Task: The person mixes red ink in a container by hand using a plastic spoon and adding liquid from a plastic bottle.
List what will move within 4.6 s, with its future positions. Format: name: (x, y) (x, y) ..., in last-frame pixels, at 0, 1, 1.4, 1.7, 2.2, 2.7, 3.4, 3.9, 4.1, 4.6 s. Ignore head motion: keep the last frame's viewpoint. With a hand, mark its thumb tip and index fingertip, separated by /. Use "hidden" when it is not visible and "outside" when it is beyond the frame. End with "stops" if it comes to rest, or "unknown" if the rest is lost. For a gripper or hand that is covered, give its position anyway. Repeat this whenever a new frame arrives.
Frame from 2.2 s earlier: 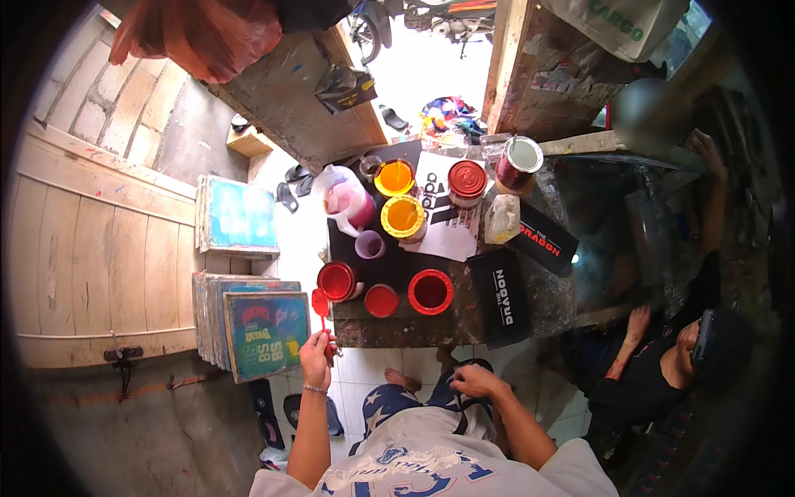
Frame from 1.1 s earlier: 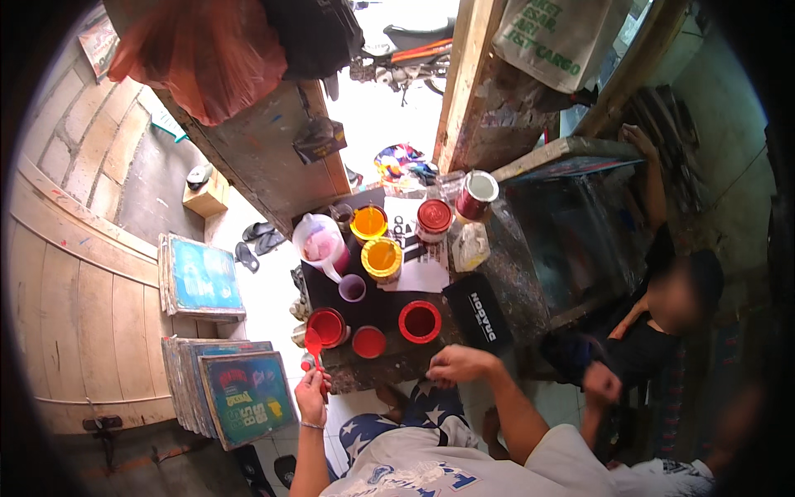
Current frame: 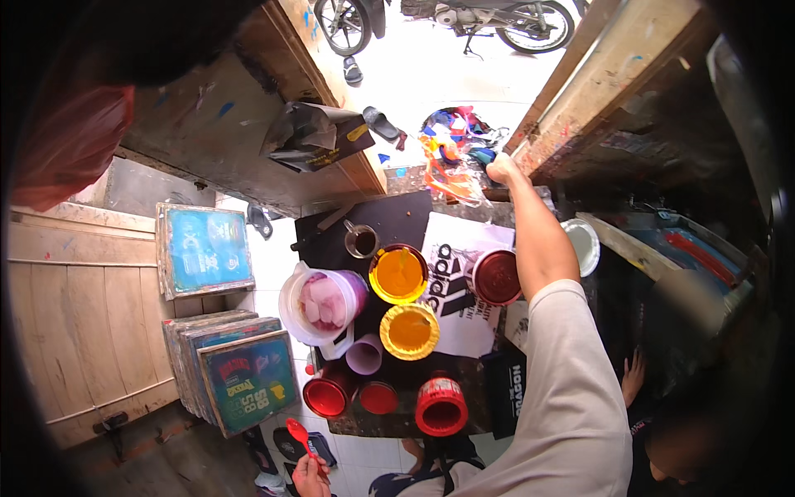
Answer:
red plastic spoon: (306, 445) (301, 429) (296, 436) (299, 439) (299, 438) (312, 435) (320, 443) (315, 444) (317, 447) (316, 455)
small dark rag: (484, 157) (487, 157) (487, 134) (515, 112) outside (389, 472) (368, 449) (353, 445) (345, 452) (328, 446)
left hand: (308, 455)/(316, 457) (305, 442)/(313, 446) (301, 451)/(305, 447) (302, 455)/(306, 451) (296, 454)/(303, 449) (305, 449)/(313, 446) (311, 454)/(319, 454) (307, 457)/(314, 454) (309, 459)/(316, 455) (309, 465)/(318, 461)
right hand: (492, 166)/(495, 164) (490, 175)/(489, 171) (493, 116)/(497, 112) (522, 89)/(517, 90) outside/(407, 496) (397, 463)/(390, 461) (379, 450)/(378, 438) (359, 445)/(363, 435) (354, 451)/(355, 443) (330, 452)/(331, 439)

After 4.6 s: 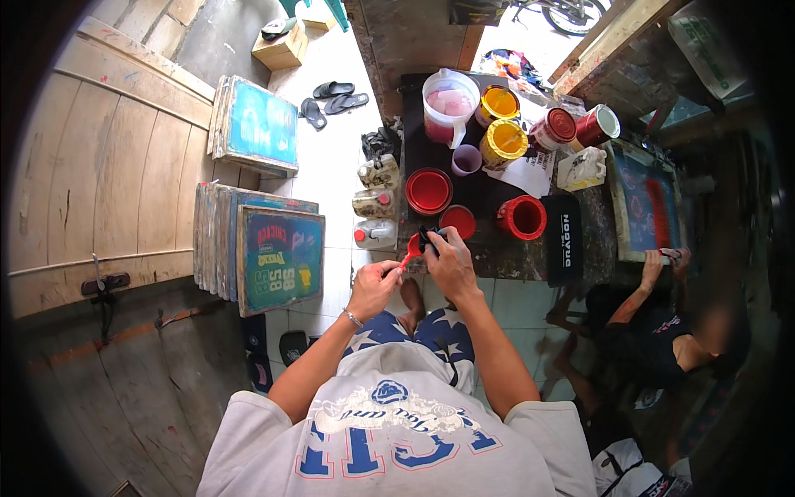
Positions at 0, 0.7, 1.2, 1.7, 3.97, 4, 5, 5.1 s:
red plastic spoon: (407, 257) (400, 257) (400, 256) (402, 248) (490, 237) (490, 239) (488, 262) (492, 259)
small dark rag: (427, 240) (412, 245) (406, 242) (409, 261) hidden hidden hidden hidden
left hand: (399, 269)/(404, 271) (394, 266)/(397, 267) (394, 266)/(396, 268) (391, 259)/(394, 263) (404, 231)/(401, 172) (406, 232)/(408, 172) (404, 230)/(431, 185) (405, 232)/(431, 187)
right hand: (427, 248)/(431, 232) (415, 256)/(413, 241) (412, 261)/(405, 243) (420, 256)/(415, 248) (487, 270)/(484, 266) (487, 272)/(485, 268) (482, 283)/(482, 278) (484, 281)/(484, 276)

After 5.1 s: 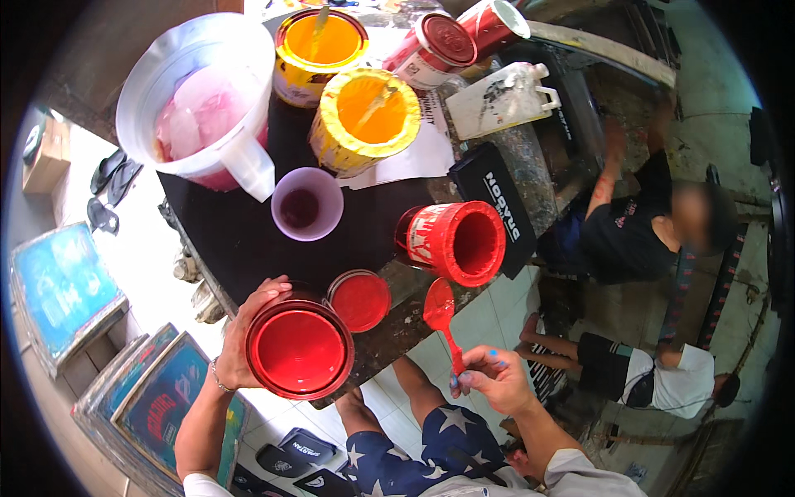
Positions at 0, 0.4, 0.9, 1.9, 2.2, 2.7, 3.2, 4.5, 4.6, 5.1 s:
red plastic spoon: (447, 332) (478, 311) (532, 267) (527, 271) (512, 216) (510, 235) (520, 234) (477, 242) (478, 243) (487, 245)
open metal can of red ink: (298, 347) (332, 395) (531, 410) (609, 417) (597, 376) (543, 306) (528, 292) (535, 275) (537, 276) (554, 270)
left hand: (296, 390)/(275, 294) (313, 429)/(272, 316) (480, 410)/(407, 352) (513, 445)/(515, 373) (511, 395)/(498, 330) (467, 342)/(446, 270) (449, 333)/(436, 256) (446, 316)/(456, 224) (447, 316)/(460, 223) (454, 309)/(488, 212)
right hand: (462, 378)/(455, 367) (476, 360)/(473, 351) (518, 340)/(509, 330) (540, 329)/(532, 327) (525, 265)/(519, 262) (529, 264)/(524, 267) (543, 266)/(537, 263) (494, 261)/(484, 263) (494, 262)/(484, 263) (502, 262)/(491, 261)

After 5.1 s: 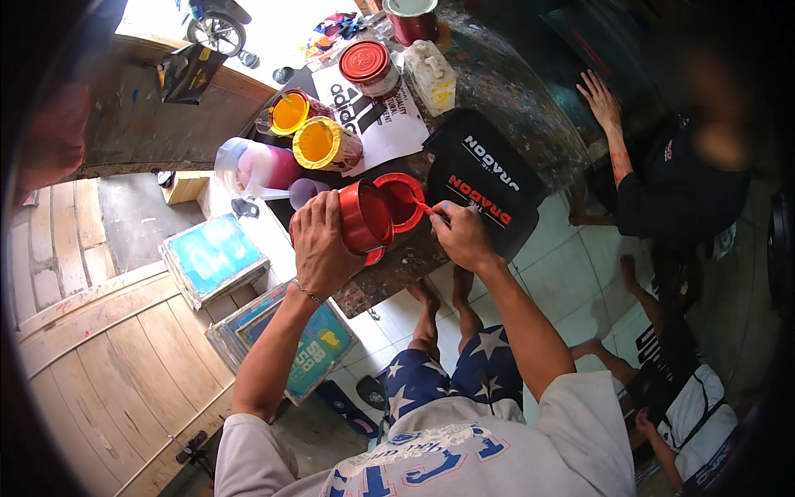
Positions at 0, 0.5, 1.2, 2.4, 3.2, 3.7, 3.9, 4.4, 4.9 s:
red plastic spoon: (419, 203) (417, 201) (403, 195) (420, 186) (397, 193) (414, 198) (419, 196) (423, 192) (394, 187)
right hand: (432, 216)/(432, 215) (439, 214)/(438, 209) (435, 203)/(427, 193) (462, 193)/(451, 185) (424, 200)/(410, 190) (452, 202)/(430, 192) (457, 201)/(440, 194) (458, 197)/(444, 188) (421, 198)/(408, 185)

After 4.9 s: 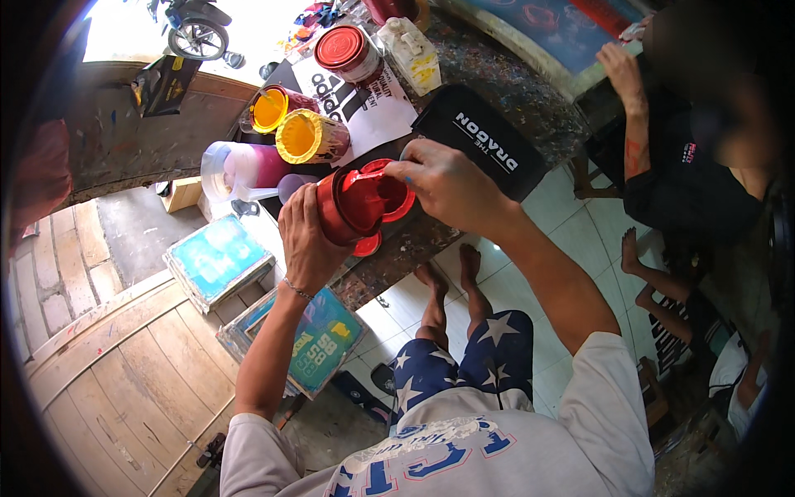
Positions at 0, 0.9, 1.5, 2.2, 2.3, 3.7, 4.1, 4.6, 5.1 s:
red plastic spoon: (376, 175) (397, 181) (409, 179) (411, 177) (413, 176) (414, 194) (408, 190) (412, 182) (418, 182)
open metal can of red ink: (348, 206) (347, 199) (343, 204) (343, 208) (344, 208) (343, 207) (339, 212) (340, 209) (331, 217)
left hand: (353, 237)/(316, 183) (353, 231)/(312, 179) (353, 237)/(306, 186) (353, 237)/(306, 190) (352, 235)/(305, 189) (367, 230)/(302, 199) (369, 236)/(303, 204) (366, 234)/(300, 203) (365, 234)/(295, 209)
right hand: (407, 184)/(391, 171) (438, 178)/(418, 169) (444, 180)/(427, 173) (452, 185)/(436, 175) (452, 183)/(439, 173) (446, 214)/(431, 197) (441, 199)/(435, 187) (450, 184)/(445, 177) (450, 175)/(447, 170)

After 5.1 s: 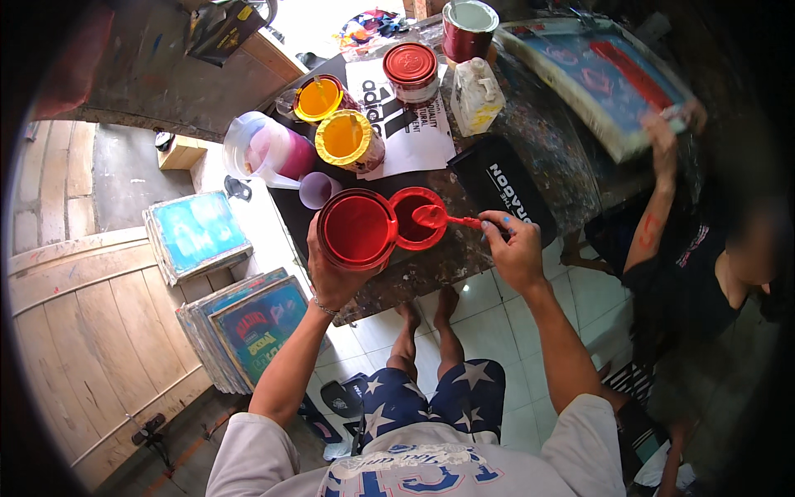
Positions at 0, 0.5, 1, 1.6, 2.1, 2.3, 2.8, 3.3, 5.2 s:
red plastic spoon: (453, 220) (452, 218) (453, 222) (456, 223) (457, 215) (447, 213) (431, 208) stops
open metal can of red ink: (356, 230) (360, 230) (368, 218) (358, 224) (330, 249) (326, 259) (307, 280) (301, 258) (318, 252)
round red can lid: (373, 258) (373, 258) (373, 258) (373, 258) (373, 258) (373, 258) (373, 258) (373, 258) (303, 267)
left hand: (384, 256)/(324, 211) (390, 255)/(327, 212) (390, 249)/(328, 203) (384, 250)/(319, 211) (363, 270)/(314, 239) (363, 282)/(317, 250) (341, 307)/(308, 277) (333, 276)/(297, 250) (341, 265)/(289, 242)
right hand: (485, 222)/(481, 216) (490, 220)/(485, 216) (496, 225)/(490, 216) (504, 219)/(496, 213) (497, 207)/(490, 206) (480, 207)/(475, 204) (445, 215)/(443, 207) (423, 290)/(426, 266) (339, 283)/(304, 226)

